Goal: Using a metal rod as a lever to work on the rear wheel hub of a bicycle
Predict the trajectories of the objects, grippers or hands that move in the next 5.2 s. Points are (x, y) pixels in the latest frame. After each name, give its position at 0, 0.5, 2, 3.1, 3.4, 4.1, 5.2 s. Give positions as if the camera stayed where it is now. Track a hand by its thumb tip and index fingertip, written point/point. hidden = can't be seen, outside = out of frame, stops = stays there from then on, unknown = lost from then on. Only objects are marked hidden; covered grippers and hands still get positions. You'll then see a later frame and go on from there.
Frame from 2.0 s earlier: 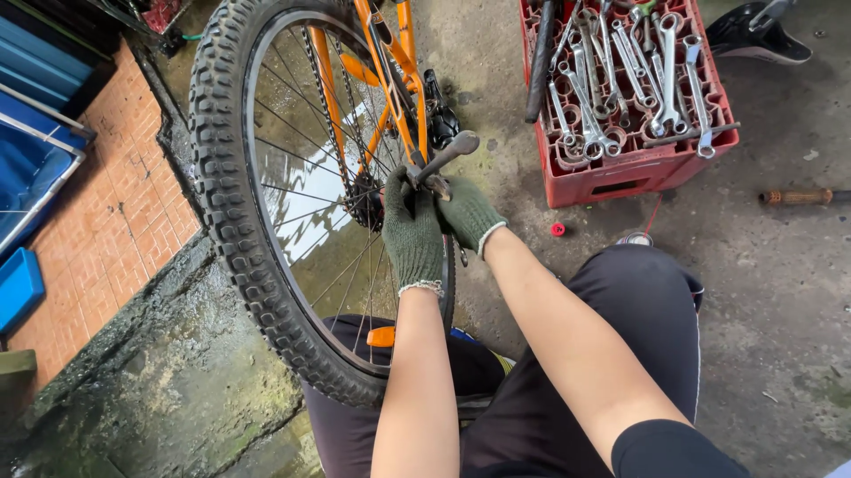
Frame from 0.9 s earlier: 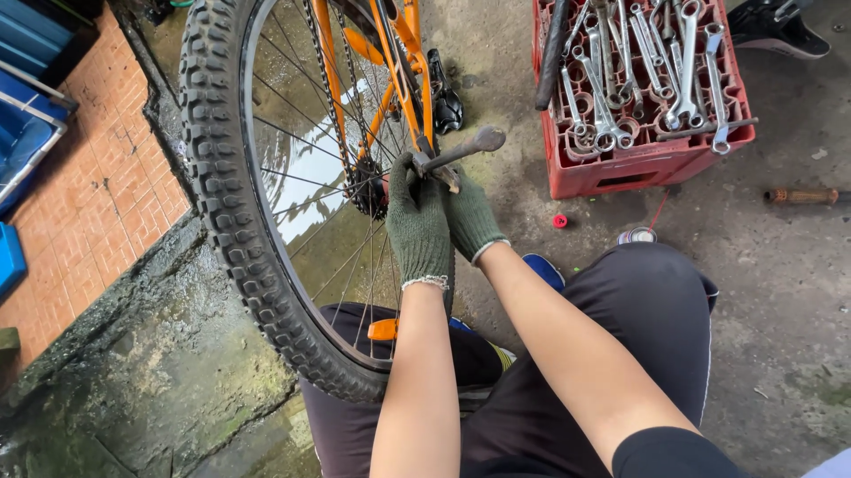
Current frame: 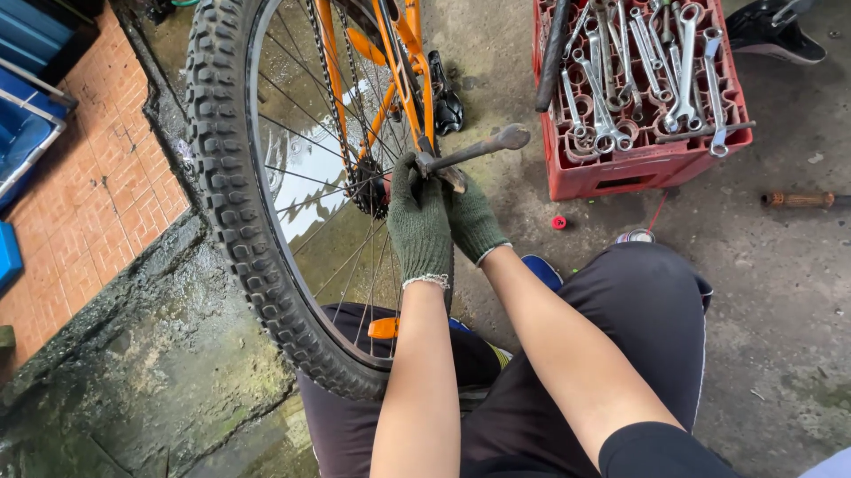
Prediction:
dark metal rod (kickstand): (473, 151) (470, 148) (468, 155) (466, 159) (469, 159) (467, 157) (495, 153)
right hand: (429, 178)/(425, 162) (430, 182)/(432, 177) (433, 190)/(429, 170) (433, 174)/(434, 169) (438, 180)/(439, 173) (438, 184)/(434, 168) (456, 158)/(462, 139)

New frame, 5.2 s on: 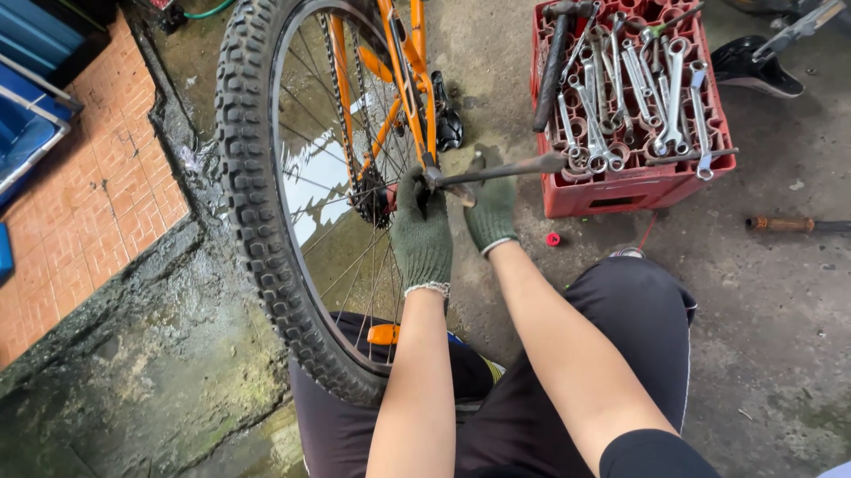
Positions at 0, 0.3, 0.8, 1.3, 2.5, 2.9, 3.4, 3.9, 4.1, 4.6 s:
dark metal rod (kickstand): (497, 171) (482, 183) (483, 189) (471, 179) (470, 189) (474, 187) (472, 190) (477, 188) (475, 190) (466, 188)
right hand: (459, 175)/(466, 157) (432, 201)/(428, 185) (435, 199)/(436, 186) (431, 198)/(432, 196) (436, 203)/(435, 186) (434, 201)/(432, 193) (435, 197)/(439, 185) (439, 196)/(437, 189) stops

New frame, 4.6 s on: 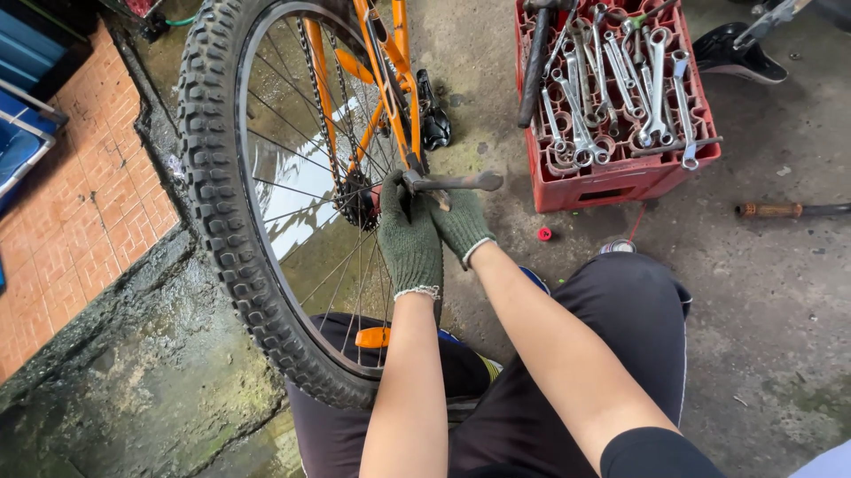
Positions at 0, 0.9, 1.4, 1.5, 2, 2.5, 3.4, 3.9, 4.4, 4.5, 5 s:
dark metal rod (kickstand): (455, 183) (474, 181) (467, 184) (465, 186) (475, 187) (475, 178) (486, 182) stops

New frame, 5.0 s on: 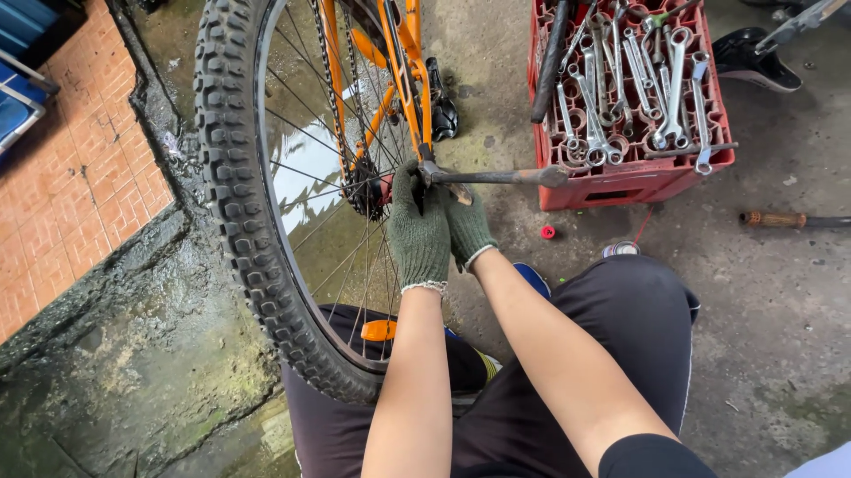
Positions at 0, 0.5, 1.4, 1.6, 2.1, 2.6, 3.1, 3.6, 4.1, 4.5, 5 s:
dark metal rod (kickstand): (495, 177) (499, 171) (507, 178) (507, 177) (496, 176) (500, 178) (507, 178) stops
right hand: (427, 182)/(425, 178) (463, 171)/(449, 166) (435, 190)/(431, 176) (434, 185)/(433, 173) (430, 187)/(429, 172) (434, 186)/(442, 184) (428, 188)/(431, 178) (434, 182)/(432, 175) (469, 177)/(448, 168) (432, 194)/(426, 173) (428, 184)/(428, 175)

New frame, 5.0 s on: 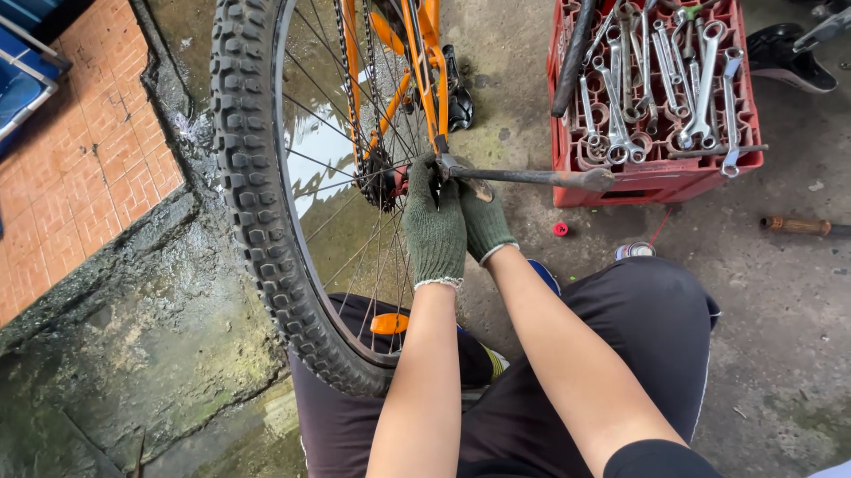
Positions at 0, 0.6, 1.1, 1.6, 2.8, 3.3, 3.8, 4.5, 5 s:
dark metal rod (kickstand): (527, 177) (502, 164) (524, 154) (554, 135) (661, 231) (561, 90) (536, 135) (415, 250) (403, 299)
orange bicycle: (367, 173) (365, 164) (373, 171) (371, 180) (362, 162) (382, 131) (381, 166) (367, 190) (369, 196)
left hand: (448, 167)/(433, 145) (444, 180)/(433, 150) (446, 175)/(429, 149) outside (313, 237)/(310, 199) (217, 293)/(222, 262) (472, 474)/(441, 395) (582, 376)/(530, 350) (542, 434)/(498, 440)
right hand: (441, 179)/(441, 169) (465, 157)/(486, 111) (440, 169)/(449, 119) (457, 174)/(437, 134) (432, 204)/(425, 142) (456, 133)/(459, 106) (475, 159)/(458, 144) (433, 181)/(421, 159) (449, 178)/(423, 162)

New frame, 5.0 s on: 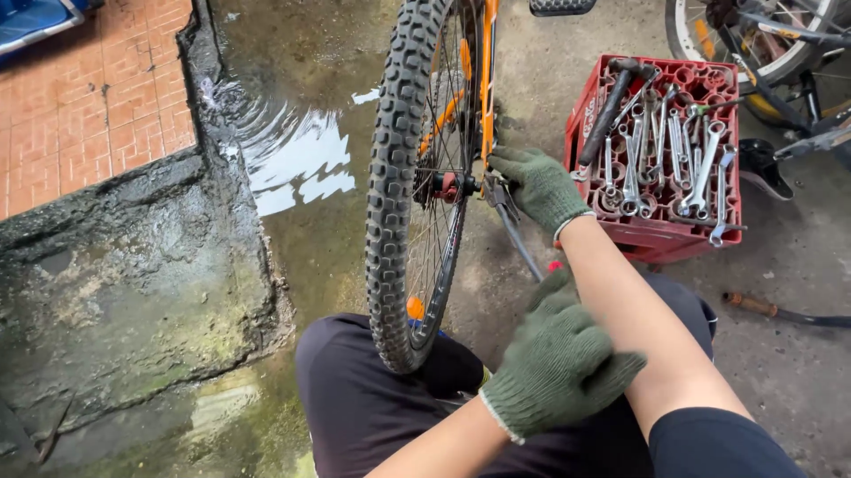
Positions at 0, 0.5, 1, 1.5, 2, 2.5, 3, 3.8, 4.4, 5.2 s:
dark metal rod (kickstand): (517, 240) (502, 266) (489, 268) (474, 271) (474, 260) (479, 258) (477, 255) (482, 251) (482, 259) (503, 267)
left hand: (638, 353)/(583, 366) (573, 380)/(541, 386) (527, 353)/(527, 346) (489, 325)/(456, 298) (470, 314)/(481, 320) (478, 310)/(488, 327) (482, 300)/(490, 321) (479, 303)/(495, 318) (502, 333)/(471, 298) (527, 386)/(543, 347)
right hand: (506, 179)/(489, 159) (520, 181)/(489, 158) (522, 182)/(487, 158) (517, 182)/(486, 157) (503, 184)/(494, 149) (500, 180)/(492, 153) (500, 173)/(490, 152) (480, 138)/(492, 156) (477, 139)/(486, 148) (472, 140)/(487, 148)

